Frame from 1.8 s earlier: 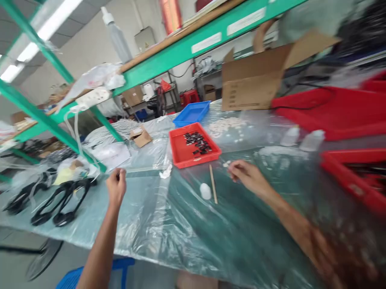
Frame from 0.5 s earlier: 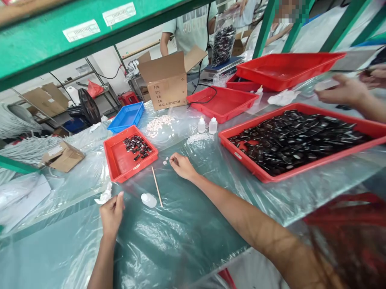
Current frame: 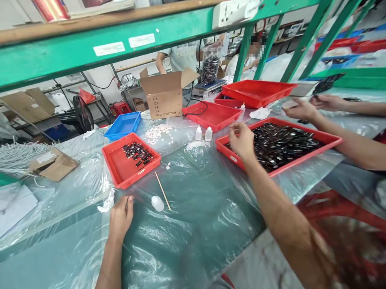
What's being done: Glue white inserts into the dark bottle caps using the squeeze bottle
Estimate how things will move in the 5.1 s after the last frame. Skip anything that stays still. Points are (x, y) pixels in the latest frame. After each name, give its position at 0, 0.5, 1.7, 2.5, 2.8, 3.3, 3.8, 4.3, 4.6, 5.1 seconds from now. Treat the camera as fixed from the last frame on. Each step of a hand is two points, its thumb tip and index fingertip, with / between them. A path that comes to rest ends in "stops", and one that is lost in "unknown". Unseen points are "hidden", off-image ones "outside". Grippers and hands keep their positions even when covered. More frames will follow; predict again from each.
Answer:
translucent squeeze bottle: (157, 203) (157, 203) (161, 198) (163, 197) (163, 198) (164, 197) (161, 203) (164, 183) stops
small dark cap: hidden hidden (137, 203) (146, 203) (147, 203) (150, 204) (149, 204) (147, 206) (148, 200) (147, 202)
left hand: (130, 200)/(134, 200) (130, 200)/(132, 204) (138, 204)/(142, 197) (146, 205)/(148, 198) (146, 206)/(149, 199) (148, 207)/(152, 199) (149, 207)/(151, 200) (148, 207)/(151, 202) (145, 204)/(151, 197) (151, 205)/(149, 199)

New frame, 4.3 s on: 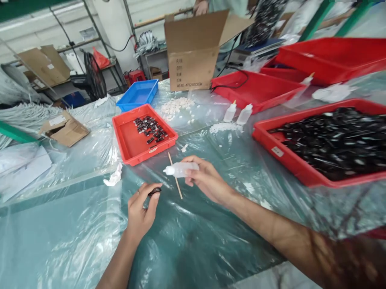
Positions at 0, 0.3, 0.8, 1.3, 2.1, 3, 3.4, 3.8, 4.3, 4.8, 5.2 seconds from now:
translucent squeeze bottle: (182, 169) (183, 170) (182, 173) (179, 184) (179, 189) (185, 156) (183, 159) stops
small dark cap: (155, 191) (157, 185) (156, 186) (155, 188) (156, 190) (155, 186) (154, 184) (154, 186) (159, 188) (162, 194) (163, 196)
small white insert: (183, 150) (183, 150) (183, 150) (183, 150) (183, 150) hidden hidden hidden hidden (166, 193) hidden
left hand: (156, 194)/(161, 187) (153, 189)/(161, 182) (160, 190)/(158, 183) (157, 191)/(156, 187) (156, 190)/(160, 188) (158, 188)/(158, 183) (158, 187)/(159, 184) (158, 187)/(158, 184) (163, 190)/(163, 185) (167, 196)/(166, 191) (167, 198)/(166, 194)
right hand: (181, 172)/(182, 168) (180, 174)/(180, 168) (179, 182)/(180, 171) (180, 190)/(174, 181) (182, 192)/(173, 189) (181, 162)/(180, 151) (186, 165)/(184, 145) (190, 146)/(185, 144) (192, 147)/(187, 146) (171, 194)/(167, 195) (170, 197)/(168, 202)

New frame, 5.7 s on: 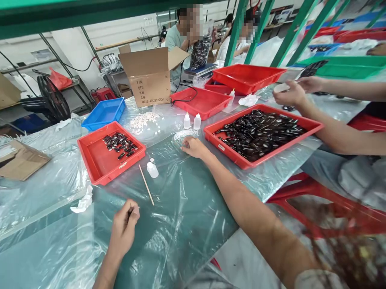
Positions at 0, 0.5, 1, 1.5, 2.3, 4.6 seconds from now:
small dark cap: (131, 211) (130, 219) (131, 216) (132, 219) (130, 224) hidden
left hand: (135, 209)/(134, 218) (139, 213)/(135, 212) (133, 214)/(132, 215) (135, 217)/(132, 218) (136, 223)/(129, 219) (127, 208)/(128, 212)
right hand: (178, 146)/(179, 145) (161, 155)/(162, 156) (133, 215)/(141, 216) (133, 216)/(142, 216) (134, 224)/(140, 213) (206, 128)/(211, 128)

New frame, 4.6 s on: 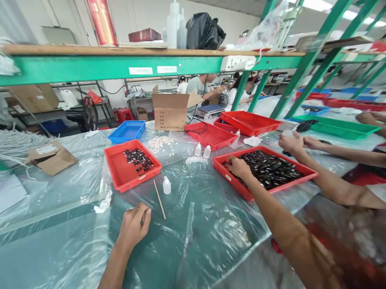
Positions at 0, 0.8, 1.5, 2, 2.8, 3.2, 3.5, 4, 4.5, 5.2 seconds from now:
translucent squeeze bottle: (166, 186) (166, 186) (164, 198) (161, 202) (163, 200) (164, 200) (164, 201) (163, 203) (169, 190) (165, 197)
small dark cap: hidden (151, 210) (146, 207) (143, 204) (146, 204) stops
left hand: (148, 212)/(149, 216) (152, 213)/(151, 207) (148, 210)/(149, 206) (142, 207)/(144, 202) (145, 207)/(148, 203) (146, 207)/(149, 203) (145, 207)/(149, 204) (146, 207)/(149, 204) (146, 210)/(147, 207) (148, 206)/(148, 202)
right hand: (220, 158)/(223, 159) (173, 184)/(172, 183) (166, 205)/(165, 198) (166, 206)/(162, 200) (167, 204)/(160, 198) (168, 204)/(161, 198) (169, 204)/(161, 199) (170, 207)/(158, 199) (172, 190)/(168, 186) (167, 198)/(164, 194)

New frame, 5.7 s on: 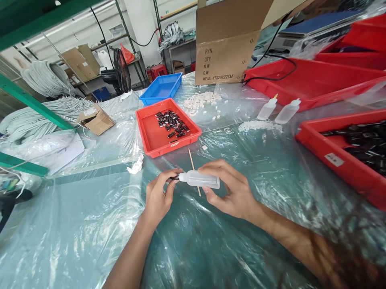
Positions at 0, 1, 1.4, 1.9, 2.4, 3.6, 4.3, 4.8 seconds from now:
translucent squeeze bottle: (201, 179) (202, 182) (213, 149) (206, 155) stops
small dark cap: (175, 177) (176, 179) (176, 177) (174, 176) (174, 178) (183, 184) (182, 188) (172, 180)
small white insert: (204, 148) (204, 148) hidden hidden hidden (191, 170) (186, 183) (175, 177)
left hand: (176, 179)/(179, 175) (177, 180)/(182, 178) (178, 180)/(181, 172) (178, 181)/(178, 171) (177, 181)/(177, 176) (186, 187)/(186, 183) (188, 189)/(186, 191) (177, 181)/(177, 180)
right hand: (204, 185)/(197, 175) (206, 187)/(196, 177) (213, 154)/(208, 146) (219, 150)/(220, 144) (200, 146)/(203, 147) (197, 174)/(191, 172) (189, 186)/(185, 187) (216, 143)/(208, 146)

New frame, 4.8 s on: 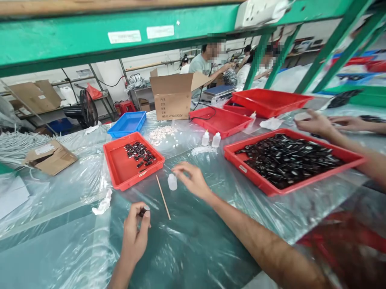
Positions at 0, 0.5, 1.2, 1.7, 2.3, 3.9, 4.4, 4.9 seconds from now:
small dark cap: (143, 212) (143, 218) (144, 219) (150, 214) (159, 216) hidden hidden hidden
left hand: (148, 211)/(149, 210) (151, 215)/(148, 216) (152, 214)/(147, 216) (153, 215)/(151, 213) (164, 217)/(162, 214) unknown
right hand: (175, 171)/(171, 174) (191, 155)/(194, 153) (186, 164)/(183, 164) (167, 203)/(167, 205) (168, 209)/(168, 214) (176, 225)/(165, 221) (172, 229)/(164, 223) (168, 227)/(162, 223)

